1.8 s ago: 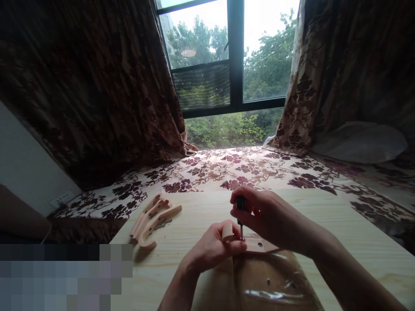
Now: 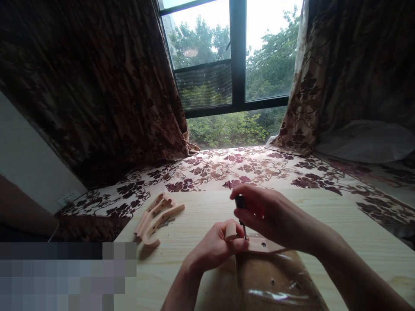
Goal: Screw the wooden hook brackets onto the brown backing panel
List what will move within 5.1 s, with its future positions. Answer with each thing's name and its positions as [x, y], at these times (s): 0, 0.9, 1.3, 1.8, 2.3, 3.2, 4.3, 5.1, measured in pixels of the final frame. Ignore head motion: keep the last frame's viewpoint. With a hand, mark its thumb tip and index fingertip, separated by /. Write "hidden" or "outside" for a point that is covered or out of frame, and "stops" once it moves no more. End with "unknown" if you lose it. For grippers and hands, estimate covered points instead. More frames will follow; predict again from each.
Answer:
left hand: [253, 247]/[239, 245] [253, 247]/[241, 244] [253, 247]/[241, 244] [252, 257]/[245, 245] [250, 257]/[244, 244] [251, 255]/[244, 246] [253, 254]/[245, 246] [250, 247]/[241, 244]
right hand: [238, 214]/[235, 207] [237, 211]/[242, 214] [239, 211]/[243, 212] [239, 210]/[241, 209] [241, 209]/[250, 213] [242, 214]/[244, 212] [235, 209]/[247, 212] [246, 220]/[245, 218]

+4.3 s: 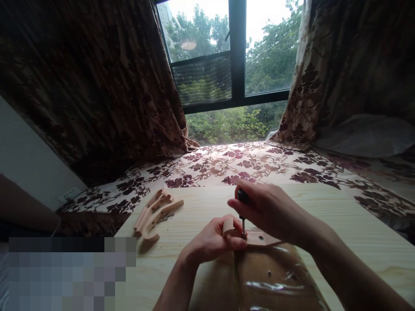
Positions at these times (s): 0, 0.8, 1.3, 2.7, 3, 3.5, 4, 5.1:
black-handled screwdriver: [243, 213] [241, 212] [267, 212] [263, 225] [257, 221] [257, 224] [246, 217] [242, 217]
left hand: [250, 247]/[242, 239] [247, 240]/[238, 237] [240, 253]/[241, 234] [246, 248]/[242, 239] [246, 245]/[241, 239] [248, 246]/[241, 238] [248, 246]/[239, 239] [244, 250]/[239, 242]
right hand: [232, 203]/[244, 206] [243, 214]/[242, 212] [279, 204]/[282, 215] [279, 225]/[285, 235] [271, 220]/[274, 232] [270, 222]/[272, 233] [255, 212]/[255, 221] [256, 214]/[245, 226]

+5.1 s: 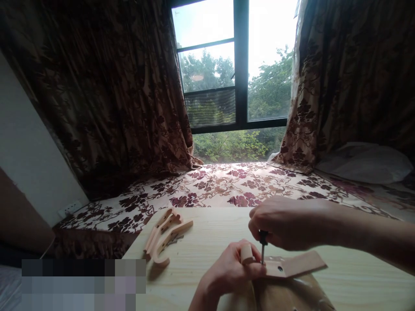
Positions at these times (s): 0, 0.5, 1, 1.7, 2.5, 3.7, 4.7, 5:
right hand: [277, 236]/[266, 249] [273, 236]/[263, 241] [270, 238]/[262, 239] [273, 235]/[263, 236] [263, 230]/[268, 232] [261, 229]/[271, 238] [262, 234]/[267, 238] [264, 234]/[276, 241]

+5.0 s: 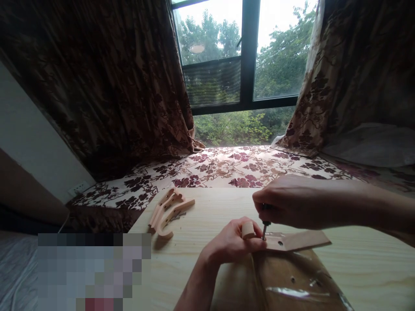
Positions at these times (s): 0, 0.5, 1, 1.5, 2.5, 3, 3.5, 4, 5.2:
left hand: [268, 248]/[262, 243] [272, 257]/[266, 243] [271, 255]/[263, 241] [270, 255]/[262, 242] [267, 258]/[260, 244] [274, 261]/[259, 253] [275, 259]/[260, 246] stops
right hand: [266, 211]/[278, 218] [268, 214]/[274, 217] [263, 210]/[268, 212] [265, 215]/[264, 213] [266, 212]/[269, 217] [256, 213]/[268, 219] [259, 211]/[272, 216] [260, 213]/[266, 215] [258, 211]/[269, 216]

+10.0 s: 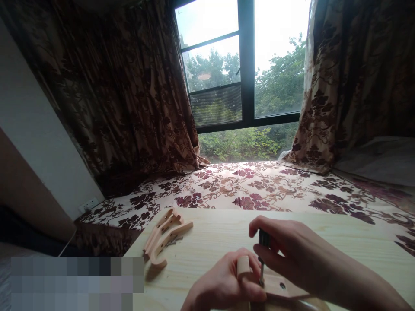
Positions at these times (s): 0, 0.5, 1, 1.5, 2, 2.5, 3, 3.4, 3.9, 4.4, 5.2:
left hand: [271, 308]/[256, 282] [271, 306]/[254, 282] [269, 303]/[254, 286] stops
right hand: [259, 247]/[258, 250] [258, 243]/[266, 254] [254, 249]/[261, 257] [255, 241]/[264, 247] [251, 241]/[264, 247] [250, 239]/[262, 244] [252, 241]/[259, 242] [254, 238]/[263, 240] [255, 230]/[263, 235] [259, 242]/[260, 240] [261, 250]/[269, 248]

